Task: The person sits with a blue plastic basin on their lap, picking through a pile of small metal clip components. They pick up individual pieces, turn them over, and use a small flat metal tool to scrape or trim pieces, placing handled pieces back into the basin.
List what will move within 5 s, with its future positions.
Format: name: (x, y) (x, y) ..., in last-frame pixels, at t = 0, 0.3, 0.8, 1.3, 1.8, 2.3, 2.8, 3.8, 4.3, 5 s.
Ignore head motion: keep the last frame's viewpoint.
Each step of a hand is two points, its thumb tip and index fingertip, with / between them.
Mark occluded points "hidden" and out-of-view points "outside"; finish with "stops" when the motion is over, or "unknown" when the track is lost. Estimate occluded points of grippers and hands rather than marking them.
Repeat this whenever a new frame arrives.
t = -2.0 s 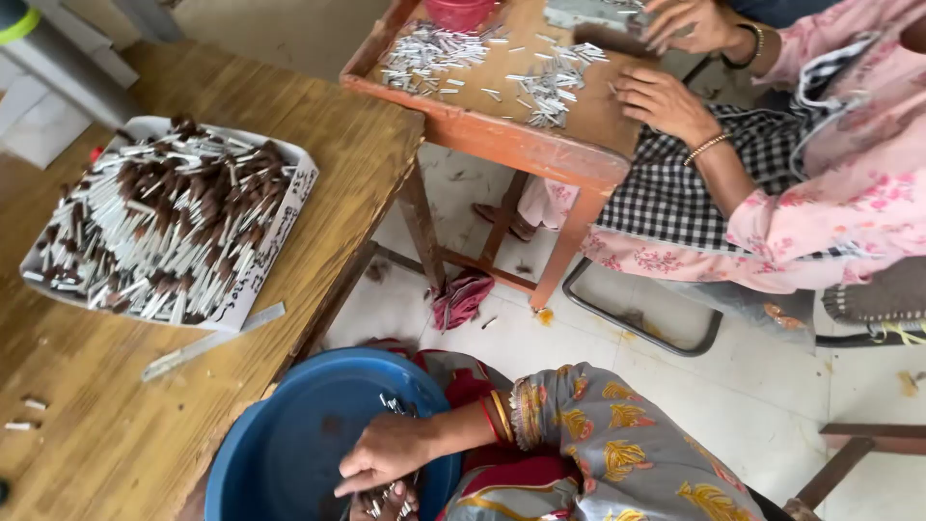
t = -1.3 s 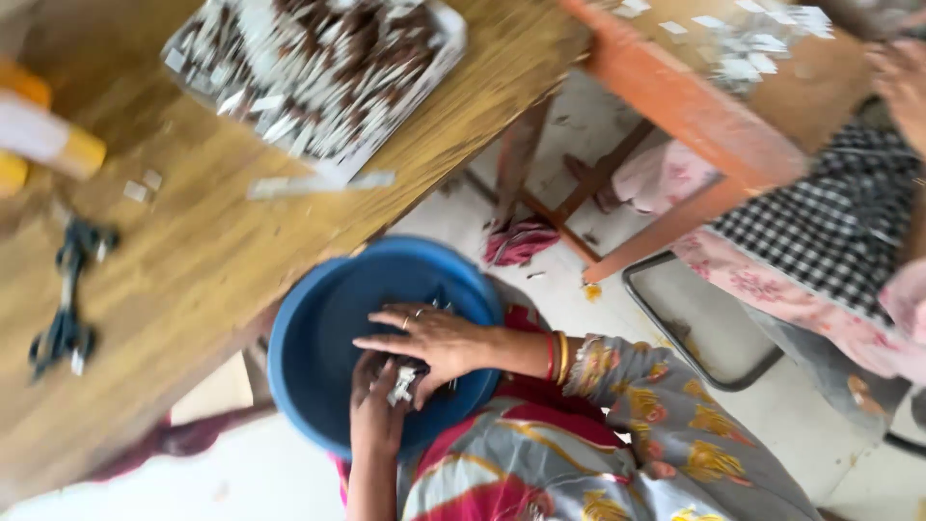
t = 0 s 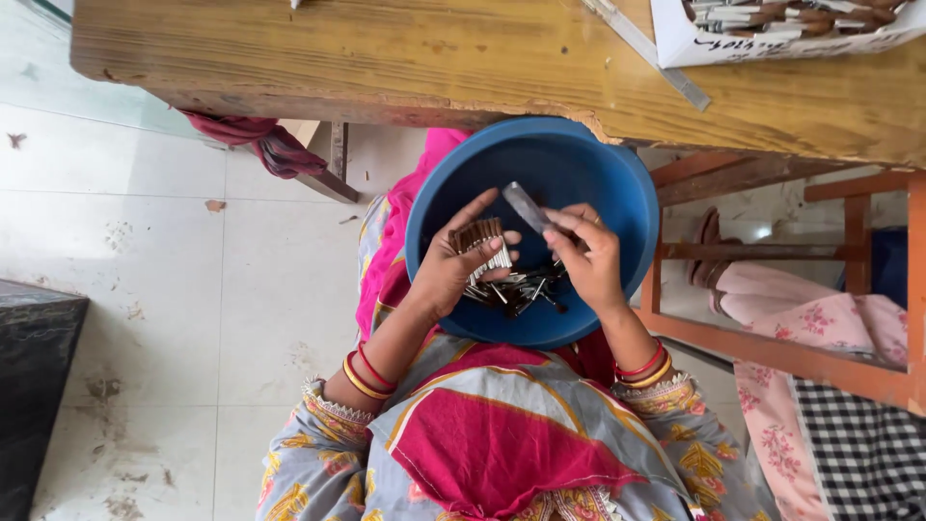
small flat metal comb: (530, 211) (517, 222) (521, 223) (523, 221) (516, 228) (523, 253) (527, 239) (550, 248) (550, 248) (530, 258)
bunch of brown brush heads with metal ferrules: (482, 243) (500, 255) (506, 260) (513, 257) (504, 249) (496, 247) (496, 249) (524, 267) (492, 299) (481, 259)
left hand: (499, 243)/(489, 190) (515, 265)/(483, 177) (522, 266)/(489, 173) (531, 270)/(499, 175) (519, 268)/(490, 177) (529, 264)/(491, 172) (522, 264)/(489, 177) (516, 241)/(524, 233) (507, 273)/(518, 239) (492, 246)/(492, 209)
right hand: (545, 236)/(540, 216) (538, 233)/(527, 224) (536, 227)/(528, 224) (544, 231)/(534, 227) (546, 227)/(538, 227) (547, 228)/(543, 230) (545, 230)/(543, 225) (524, 290)/(515, 221) (481, 319)/(458, 264) (521, 256)/(517, 243)

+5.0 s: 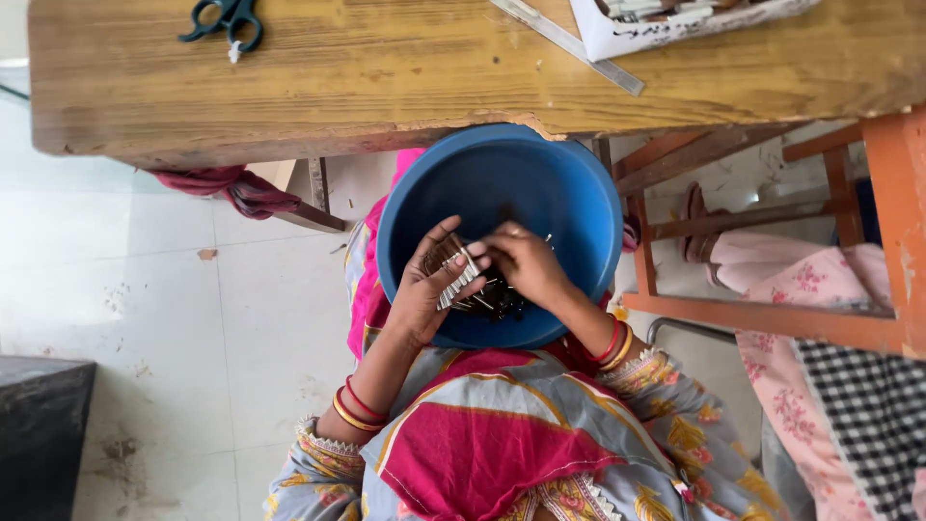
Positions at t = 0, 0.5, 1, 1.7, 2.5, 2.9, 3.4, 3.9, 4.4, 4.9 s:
small flat metal comb: (507, 260) (487, 273) (495, 253) (491, 231) (492, 252) (489, 225) hidden hidden hidden (513, 268)
bunch of brown brush heads with metal ferrules: (453, 269) (454, 259) (461, 268) (479, 268) (474, 258) (485, 271) (481, 289) (482, 277) (491, 273) (522, 227)
left hand: (461, 255)/(458, 219) (488, 274)/(443, 193) (492, 274)/(445, 193) (497, 277)/(463, 195) (505, 278)/(455, 187) (504, 279)/(458, 188) (500, 275)/(497, 251) (489, 261)/(493, 239) (498, 291)/(491, 224) (477, 276)/(492, 249)
right hand: (496, 259)/(490, 247) (511, 242)/(504, 241) (507, 243)/(502, 239) (512, 232)/(505, 230) (514, 233)/(507, 232) (508, 229)/(505, 227) (476, 296)/(467, 244) (464, 312)/(449, 236) (483, 267)/(508, 261) (530, 183)/(537, 210)

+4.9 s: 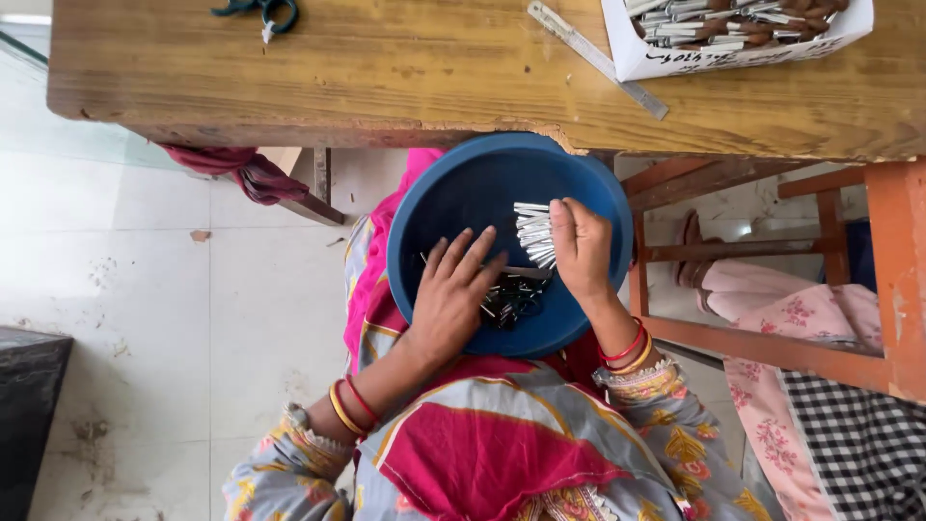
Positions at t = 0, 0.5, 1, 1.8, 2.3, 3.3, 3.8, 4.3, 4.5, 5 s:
small flat metal comb: (527, 272) hidden hidden hidden (485, 236) (502, 224) (502, 224) (502, 233) (501, 261) hidden
bunch of brown brush heads with metal ferrules: (540, 233) (522, 229) (500, 272) (463, 248) (464, 229) (487, 249) (502, 262) (498, 260) (474, 253) (511, 280)
left hand: (490, 277)/(508, 252) (506, 286)/(529, 237) (522, 291)/(524, 257) (477, 234)/(476, 206) (487, 248)/(464, 177) (511, 265)/(483, 179) (517, 271)/(484, 178) (514, 271)/(486, 182) (504, 276)/(471, 184) (503, 247)/(513, 237)
right hand: (553, 190)/(556, 217) (540, 195)/(525, 219) (496, 258)/(519, 254) (498, 265)/(498, 250) (519, 225)/(506, 220) (524, 229)/(516, 226) (523, 231)/(515, 225) (527, 225)/(519, 224) (522, 236)/(516, 234) (502, 287)/(483, 244)

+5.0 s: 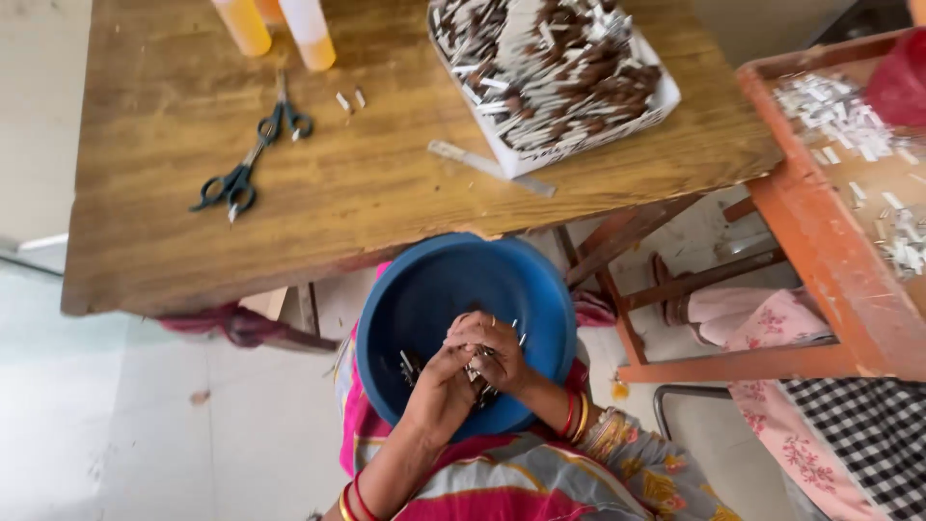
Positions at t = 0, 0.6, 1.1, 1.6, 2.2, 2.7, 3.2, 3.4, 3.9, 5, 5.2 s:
small flat metal comb: hidden hidden hidden hidden hidden hidden (458, 351) (448, 320) (450, 322) (448, 327) (453, 350)
bunch of brown brush heads with metal ferrules: (475, 370) (460, 368) (453, 360) (467, 364) (461, 373) (422, 346) (424, 344) (447, 349) (455, 350) (445, 350) (428, 345)
left hand: (464, 343)/(470, 333) (465, 350)/(464, 318) (462, 355)/(459, 320) (470, 383)/(469, 336) (480, 382)/(457, 303) (433, 334)/(431, 310) (444, 347)/(420, 300) (459, 357)/(417, 292) (469, 356)/(420, 287) (467, 356)/(418, 286) (460, 353)/(409, 287)
right hand: (464, 379)/(441, 346) (454, 404)/(421, 342) (451, 404)/(414, 340) (466, 346)/(482, 346) (459, 350)/(477, 349) (469, 363)/(466, 344) (480, 324)/(466, 322) (473, 322)/(462, 321) stops

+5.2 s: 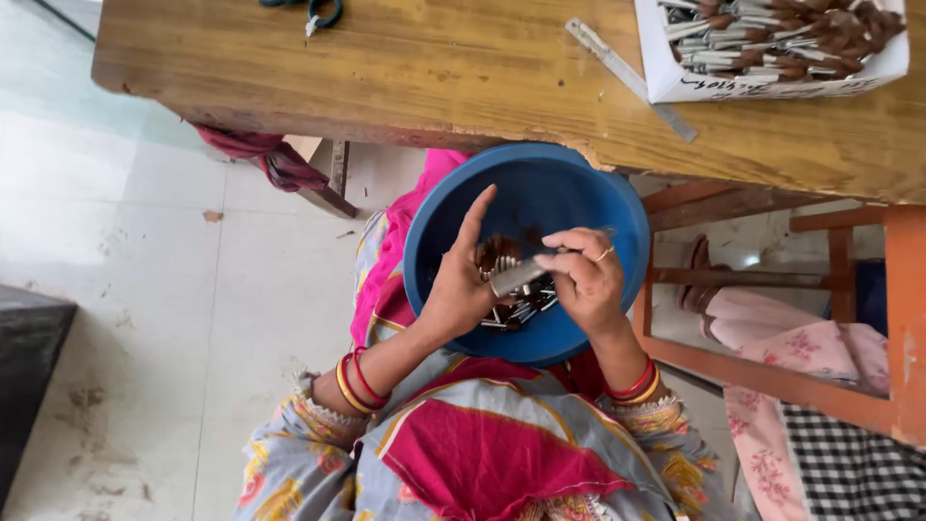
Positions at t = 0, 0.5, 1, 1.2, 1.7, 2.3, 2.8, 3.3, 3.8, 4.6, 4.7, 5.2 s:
small flat metal comb: (521, 274) (549, 240) (568, 255) (553, 277) (534, 303) (569, 305) (788, 255) (703, 229) (571, 208) (558, 234) stops
bunch of brown brush heads with metal ferrules: (499, 260) (512, 271) (521, 294) (537, 298) (537, 241) outside outside hidden hidden hidden hidden hidden
left hand: (532, 281)/(499, 189) (526, 285)/(503, 196) (541, 318)/(542, 217) (550, 315)/(547, 214) (558, 243)/(564, 211) outside (537, 164)/(537, 163) (538, 314)/(554, 278) (485, 307)/(490, 288) (475, 278)/(478, 269) (492, 275)/(493, 263) (500, 228)/(518, 229)
right hand: (550, 248)/(546, 248) (545, 248)/(545, 246) (521, 293)/(522, 294) (539, 257)/(528, 281) (503, 321)/(501, 289) (507, 300)/(510, 287) (572, 243)/(563, 234) (578, 226)/(571, 211) (526, 229)/(532, 221) (528, 250)/(531, 215) (515, 272)/(514, 227) (484, 301)/(488, 220)

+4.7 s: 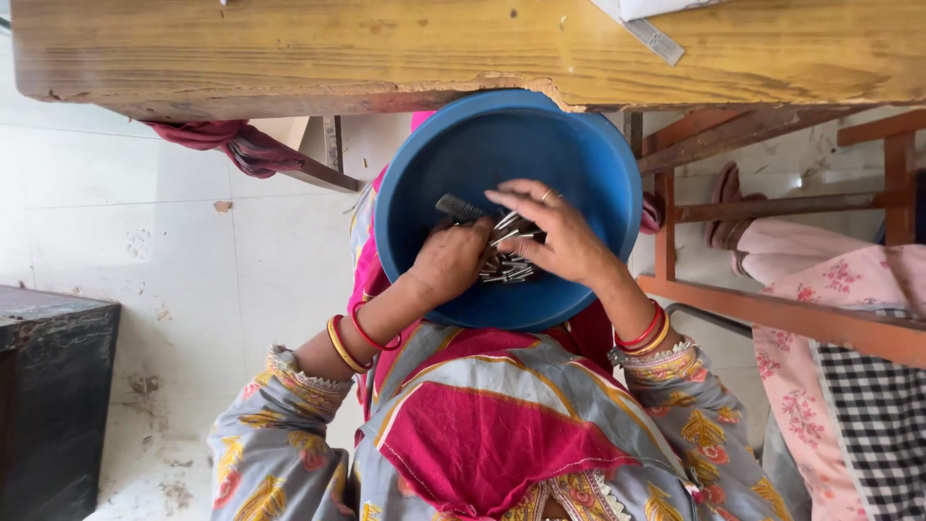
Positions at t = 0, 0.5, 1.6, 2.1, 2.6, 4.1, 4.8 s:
handful of brown brush heads with metal ferrules: (493, 245) (485, 247) (477, 233) (485, 239) (493, 238) (487, 255) (485, 252)
single brush head with metal ferrule: hidden hidden hidden (514, 205) (515, 235) hidden hidden
left hand: (484, 248)/(484, 236) (485, 199)/(505, 197) (480, 208)/(494, 189) (503, 254)/(492, 184) (499, 259)/(477, 184) (494, 281)/(498, 269) (478, 215)/(496, 208)
right hand: (499, 245)/(491, 198) (470, 279)/(459, 195) (508, 227)/(505, 217) (524, 214)/(518, 203) (506, 243)/(499, 226) (677, 139)/(683, 118) (484, 251)/(480, 208)

